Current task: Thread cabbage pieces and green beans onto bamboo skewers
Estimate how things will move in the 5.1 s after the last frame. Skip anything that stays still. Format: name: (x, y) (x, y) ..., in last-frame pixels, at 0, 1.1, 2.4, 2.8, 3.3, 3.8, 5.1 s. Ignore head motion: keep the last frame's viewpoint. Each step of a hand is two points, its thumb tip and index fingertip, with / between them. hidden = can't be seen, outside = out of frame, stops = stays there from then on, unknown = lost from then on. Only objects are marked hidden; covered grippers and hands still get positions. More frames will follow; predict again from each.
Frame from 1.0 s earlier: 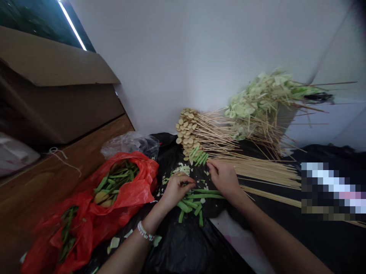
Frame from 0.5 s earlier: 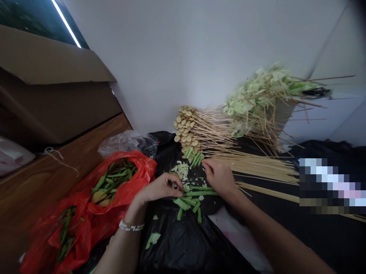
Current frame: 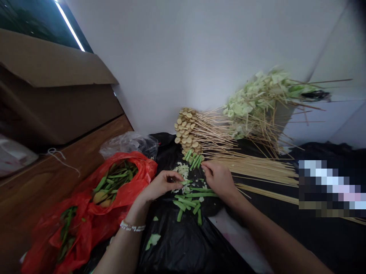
bamboo skewer with green beans: (197, 161) (187, 173) (184, 172) (183, 171) (173, 165) (164, 137) (167, 145)
short green bean piece: (185, 182) (174, 164) (172, 166) (172, 164) (163, 162) hidden hidden
left hand: (185, 186)/(185, 182) (175, 169)/(174, 166) (179, 169)/(179, 166) (182, 171)/(180, 167) (170, 162)/(169, 162) (160, 163)/(163, 161) (177, 165)/(178, 168)
right hand: (204, 166)/(200, 168) (196, 176)/(192, 180) (194, 177)/(191, 182) (194, 177)/(189, 179) (210, 179)/(211, 186) (166, 156)/(164, 158) (246, 177)/(243, 178)

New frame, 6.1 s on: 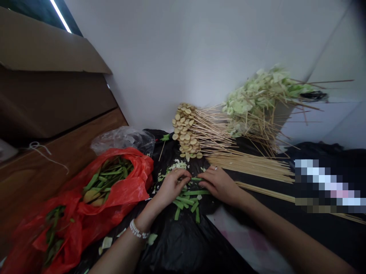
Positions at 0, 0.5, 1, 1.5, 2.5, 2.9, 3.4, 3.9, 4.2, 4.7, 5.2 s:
long green bean: (197, 180) (195, 175) (189, 171) (189, 173) (199, 164) (192, 170) (190, 174) (191, 171) (197, 172) (192, 168) (189, 173)
left hand: (192, 180)/(192, 178) (190, 178)/(192, 177) (186, 175)/(191, 174) (186, 177)/(186, 179) (190, 174)/(192, 175) (186, 174)/(191, 172) (187, 179)/(191, 182) (183, 175)/(185, 182) (182, 166)/(183, 169) (187, 172)/(188, 180) (190, 178)/(188, 182)
right hand: (200, 182)/(198, 180) (203, 177)/(200, 178) (191, 174)/(191, 176) (190, 180)/(189, 182) (209, 151)/(207, 156) (196, 166)/(194, 155) (193, 176)/(193, 179) (194, 172)/(190, 172) (203, 156)/(205, 157) (196, 169)/(191, 163) (192, 176)/(193, 178)

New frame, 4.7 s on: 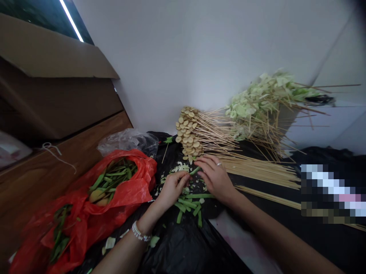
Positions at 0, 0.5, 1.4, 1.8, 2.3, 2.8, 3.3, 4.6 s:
long green bean: (200, 196) (200, 196) (200, 196) (191, 196) hidden hidden hidden (192, 179)
left hand: (190, 175)/(191, 184) (193, 182)/(190, 185) (191, 175)/(193, 176) (176, 165)/(176, 169) (182, 167)/(184, 168) (191, 175)/(190, 179) (189, 174)/(190, 181) (192, 181)/(192, 182)
right hand: (199, 172)/(194, 166) (195, 179)/(196, 181) (193, 179)/(188, 163) (196, 197)/(198, 196) (199, 179)/(195, 177) (195, 181)/(195, 183) (195, 178)/(193, 182) (197, 179)/(196, 179)

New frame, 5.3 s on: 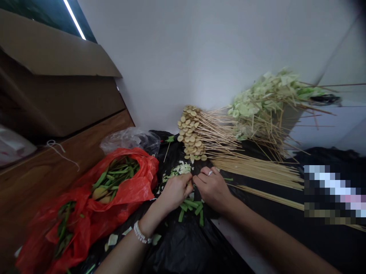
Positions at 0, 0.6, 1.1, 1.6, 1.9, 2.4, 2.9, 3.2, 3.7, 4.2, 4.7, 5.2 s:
bamboo skewer: hidden hidden hidden hidden hidden hidden hidden hidden hidden (229, 176) (207, 172) (207, 173)
long green bean: (197, 178) (196, 176) (205, 172) (198, 176) (193, 180) (192, 178) (195, 171) (195, 173) hidden hidden hidden hidden
left hand: (191, 182)/(190, 187) (191, 174)/(188, 184) (185, 172)/(185, 165) (198, 181)/(196, 187) (195, 181)/(195, 186) (196, 179)/(196, 183) (178, 163)/(177, 171) (192, 174)/(191, 169) (183, 167)/(179, 171) (182, 166)/(183, 163) stops
right hand: (195, 182)/(197, 184) (194, 179)/(191, 179) (214, 155)/(215, 157) (201, 171)/(197, 164) (198, 181)/(197, 181) (199, 179)/(197, 183) (198, 173)/(192, 174) (196, 178)/(195, 159) (208, 169)/(205, 170) (216, 173)/(215, 175) (203, 173)/(197, 172) (203, 174)/(197, 172)

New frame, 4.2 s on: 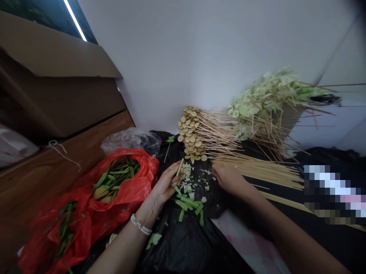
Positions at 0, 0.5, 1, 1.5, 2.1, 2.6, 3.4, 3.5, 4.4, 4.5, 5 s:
bamboo skewer: (229, 176) (207, 171) (208, 173) (207, 174) (208, 179) (210, 182) (206, 185) (204, 191) (207, 182) (207, 181) (209, 179)
short green bean piece: hidden hidden hidden hidden hidden hidden hidden (183, 193) (192, 180) (192, 179) (192, 170)
left hand: (182, 166)/(183, 163) (185, 167)/(185, 164) (185, 166)/(186, 164) (184, 167)/(184, 166) (185, 169)/(184, 167) (191, 174)/(191, 173) (177, 164)/(184, 163) (177, 164)/(184, 164) (191, 175)/(193, 170) (189, 171)/(190, 169) (177, 162)/(181, 162)
right hand: (216, 173)/(215, 175) (204, 173)/(198, 171) (204, 174)/(198, 172) (203, 174)/(197, 172) (202, 178)/(197, 177) (197, 176)/(192, 179) (190, 185)/(189, 187) (184, 194)/(187, 194) (198, 178)/(197, 181) (198, 179)/(197, 181) (200, 176)/(194, 175)

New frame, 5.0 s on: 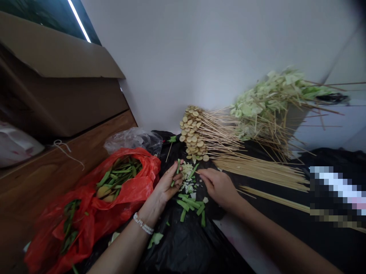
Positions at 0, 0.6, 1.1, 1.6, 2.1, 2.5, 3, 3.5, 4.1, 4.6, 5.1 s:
short green bean piece: (178, 167) (181, 170) (183, 169) (183, 169) (185, 171) (186, 174) (190, 171) (191, 173) (192, 173) (193, 171) (194, 171)
left hand: (179, 162)/(182, 162) (182, 164)/(185, 164) (184, 165)/(185, 165) (183, 167)/(182, 168) (187, 170)/(185, 170) (189, 172)/(187, 173) (193, 173)/(190, 174) (194, 173)/(192, 173) (186, 165)/(189, 170) (182, 175)/(182, 162) (184, 170)/(183, 161)

